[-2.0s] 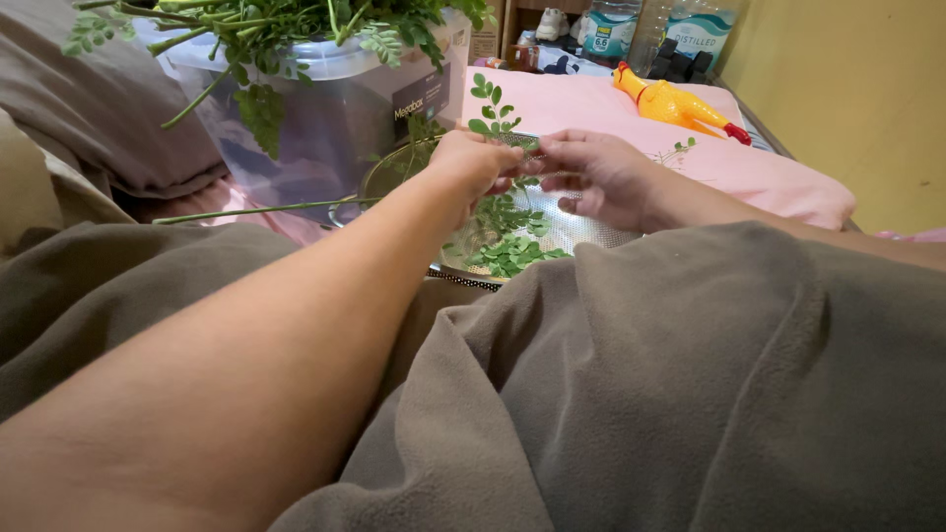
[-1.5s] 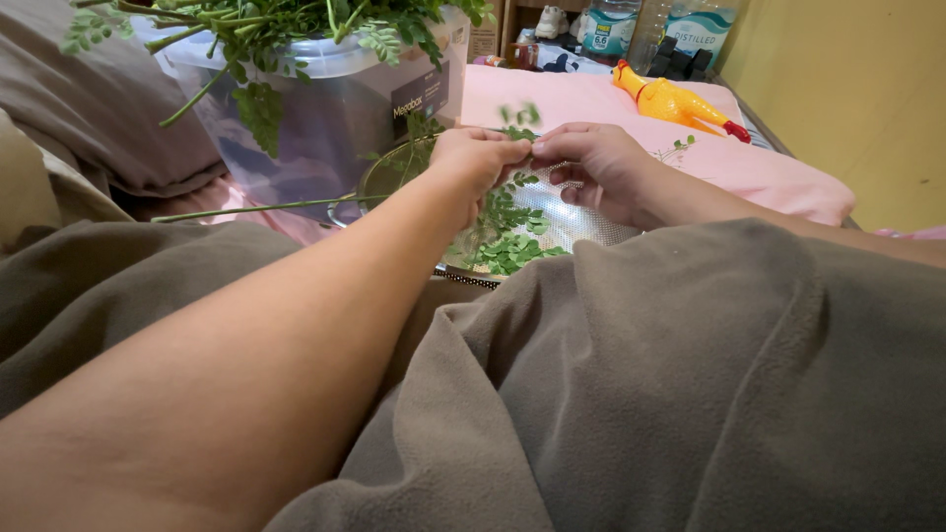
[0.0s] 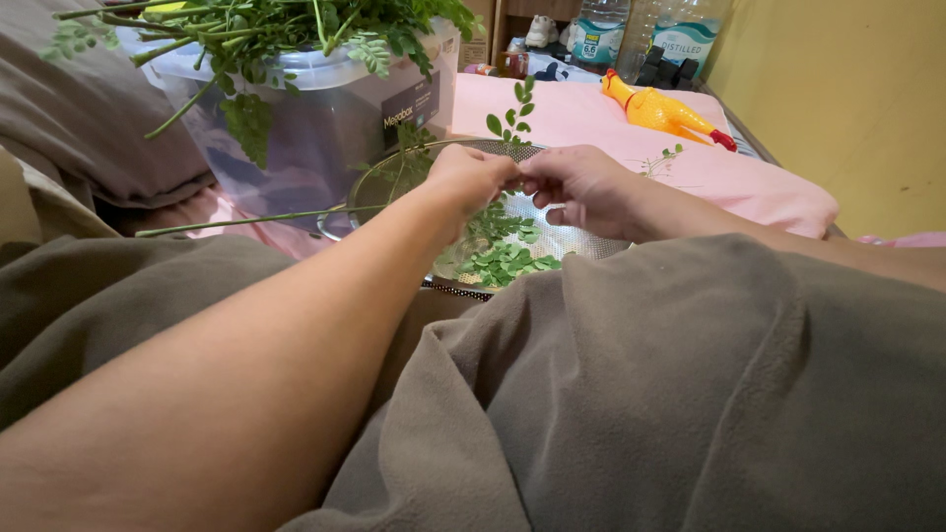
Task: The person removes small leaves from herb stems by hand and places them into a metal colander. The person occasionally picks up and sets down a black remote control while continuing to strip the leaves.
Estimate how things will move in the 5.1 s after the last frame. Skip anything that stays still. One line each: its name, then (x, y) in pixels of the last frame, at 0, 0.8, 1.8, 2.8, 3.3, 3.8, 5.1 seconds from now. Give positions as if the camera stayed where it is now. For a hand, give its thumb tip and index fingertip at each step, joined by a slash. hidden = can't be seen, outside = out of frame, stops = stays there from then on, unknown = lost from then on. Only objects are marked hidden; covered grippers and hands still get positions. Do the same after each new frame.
thin herb sprig with oval leaves: (513, 142) (521, 155) (507, 142) (494, 145) (508, 145) (499, 147) (507, 134)
left hand: (512, 174)/(509, 185) (520, 181)/(507, 192) (526, 171)/(520, 179) (511, 174)/(507, 175) (511, 177)/(505, 177) (500, 172)/(495, 173) (505, 159)/(498, 168)
right hand: (526, 165)/(529, 176) (524, 174)/(525, 186) (534, 167)/(533, 182) (535, 176)/(527, 182) (521, 181)/(522, 186) (536, 189)/(533, 192) (527, 162)/(530, 173)

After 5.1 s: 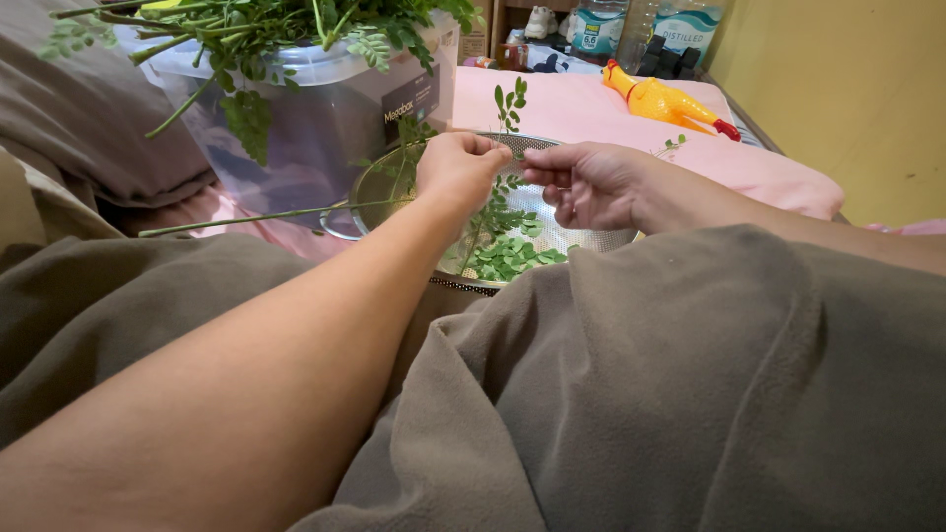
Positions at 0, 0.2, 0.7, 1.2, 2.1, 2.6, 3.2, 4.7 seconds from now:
thin herb sprig with oval leaves: (508, 127) (508, 129) (515, 132) (541, 145) (508, 141) (497, 130) (536, 135) (530, 110)
left hand: (507, 152)/(499, 162) (509, 155)/(503, 165) (521, 157)/(518, 163) (544, 182)/(532, 193) (520, 157)/(512, 169) (521, 149)/(509, 159) (551, 161)/(541, 172) (552, 112)/(545, 132)
right hand: (529, 155)/(533, 166) (530, 158)/(541, 166) (551, 126)/(528, 159) (573, 112)/(568, 129) (527, 155)/(530, 155) (545, 139)/(547, 133) (678, 166)/(686, 162) (564, 83)/(577, 71)

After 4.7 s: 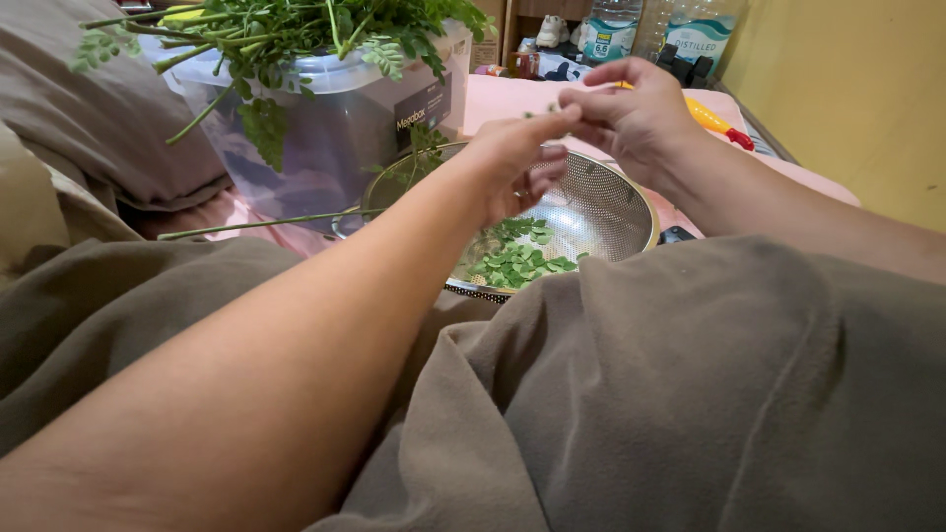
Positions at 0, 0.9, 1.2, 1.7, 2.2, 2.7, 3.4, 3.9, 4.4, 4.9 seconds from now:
thin herb sprig with oval leaves: (544, 118) (534, 111) (537, 116) (544, 124) (542, 124) (534, 125) (527, 133) (527, 140) (529, 142) (514, 149)
black remote control: (676, 235) (676, 235) (676, 235) (673, 229) (679, 138) (593, 154) (596, 160) (599, 170) (641, 137) (649, 180)
left hand: (567, 120)/(559, 140) (570, 127)/(561, 133) (559, 130)/(551, 140) (560, 134)/(550, 143) (561, 134)/(550, 143) (552, 128)/(549, 139) (517, 116)/(542, 144) (522, 131)/(539, 152) (523, 133)/(543, 155) (506, 135)/(520, 156)
right hand: (579, 92)/(592, 79) (585, 52)/(566, 74) (676, 120)/(671, 125) (696, 260)/(674, 249) (668, 65)/(656, 97) (568, 86)/(560, 106) (578, 88)/(568, 115) (591, 77)/(574, 130) (674, 96)/(660, 101) (646, 156)/(630, 175)

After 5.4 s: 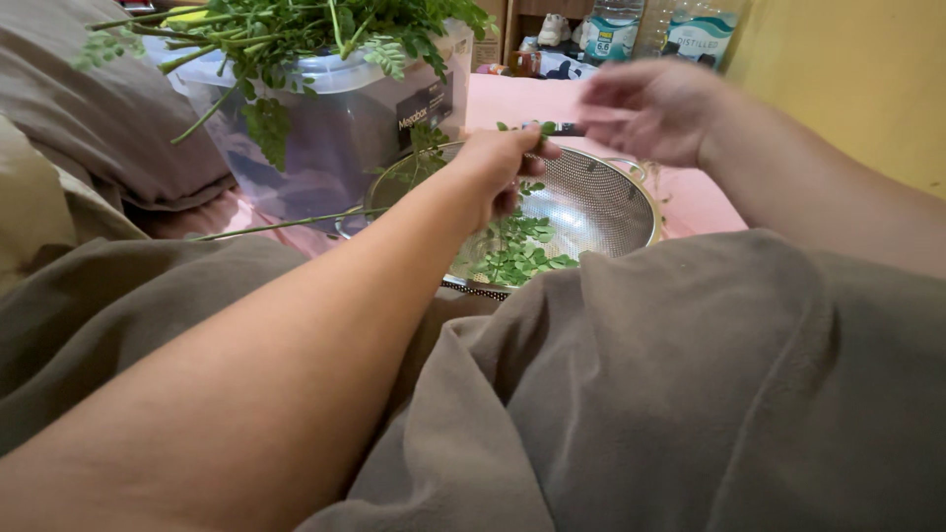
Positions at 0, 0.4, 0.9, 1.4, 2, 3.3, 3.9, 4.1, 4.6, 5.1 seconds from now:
thin herb sprig with oval leaves: (528, 139) (542, 129) (545, 128) (533, 136) (529, 153) (537, 176) (536, 166) (526, 171) (485, 171) (483, 171)
left hand: (534, 126)/(549, 153) (545, 111)/(554, 131) (542, 129)/(538, 137) (542, 128)/(538, 137) (541, 129)/(540, 141) (541, 169)/(526, 155) (538, 167)/(517, 144) (532, 168)/(512, 147) (489, 158)/(481, 146) (482, 167)/(476, 155)
right hand: (605, 71)/(595, 87) (559, 111)/(562, 102) (559, 113)/(572, 96) (555, 120)/(554, 116) (557, 114)/(562, 110) (596, 118)/(605, 112) (563, 146)/(564, 140) (591, 125)/(586, 124) (600, 144)/(591, 151) (609, 144)/(605, 147)

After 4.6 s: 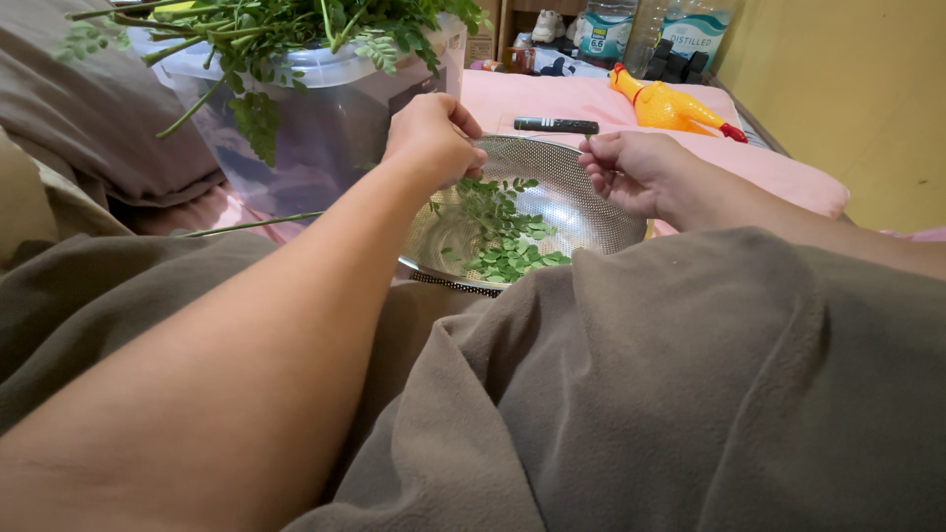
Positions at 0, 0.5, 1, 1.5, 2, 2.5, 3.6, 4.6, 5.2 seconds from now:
thin herb sprig with oval leaves: (476, 166) (474, 166) (473, 160) (495, 183) hidden hidden hidden hidden hidden
bushy leafy herb sprig: hidden hidden hidden hidden hidden hidden hidden (685, 89) (650, 93)
left hand: (480, 153)/(472, 141) (472, 161)/(467, 150) (479, 132)/(469, 123) (489, 112)/(498, 112) (515, 133)/(526, 137) (510, 106)/(506, 128) outside (549, 137)/(532, 127) (542, 143)/(540, 131)
right hand: (592, 139)/(583, 146) (601, 140)/(597, 143) (557, 191)/(564, 168) (518, 168)/(510, 176) (686, 126)/(692, 132) (547, 158)/(537, 168) (521, 173)/(514, 181) (599, 109)/(580, 116) (574, 125)/(566, 129)

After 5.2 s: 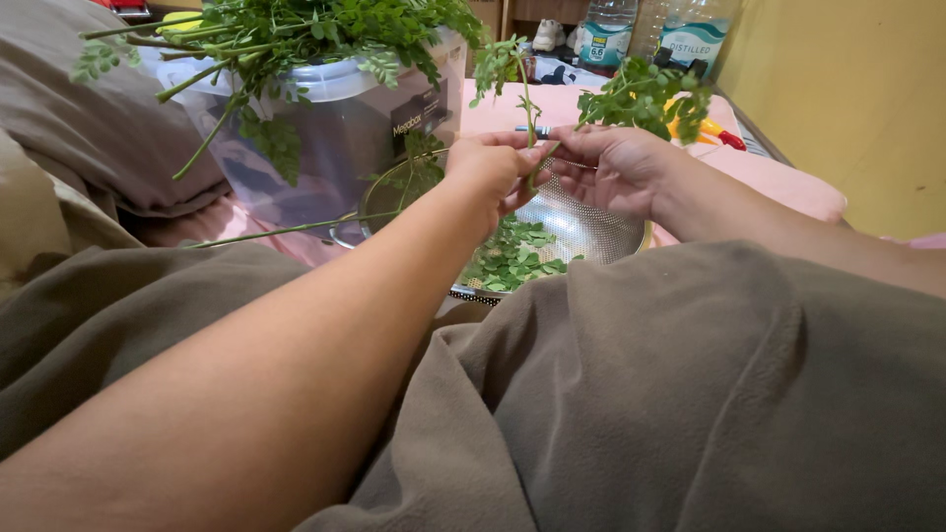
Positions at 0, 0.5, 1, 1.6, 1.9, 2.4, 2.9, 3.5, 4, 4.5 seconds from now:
slender leafy herb sprig: (523, 92) (517, 78) (487, 85) (530, 155) (537, 154) (548, 158) (534, 146) (563, 151) (555, 148) (559, 157)
bushy leafy herb sprig: (643, 100) (654, 113) (738, 89) (686, 149) stops
left hand: (538, 151)/(536, 139) (550, 137)/(536, 127) (518, 143)/(505, 135) (554, 186)/(534, 176) (556, 189)/(540, 179) (560, 187)/(539, 189) (542, 184)/(529, 180) (552, 164)/(528, 173) (546, 140)/(538, 127) (516, 105)/(510, 113)
right hand: (570, 133)/(561, 137) (572, 127)/(570, 133) (674, 157)/(673, 148) (598, 178)/(604, 191) (562, 141)/(543, 161) (557, 148)/(547, 155) (572, 149)/(556, 159) (564, 136)/(555, 143) (556, 147)/(549, 148) (558, 151)/(553, 152)

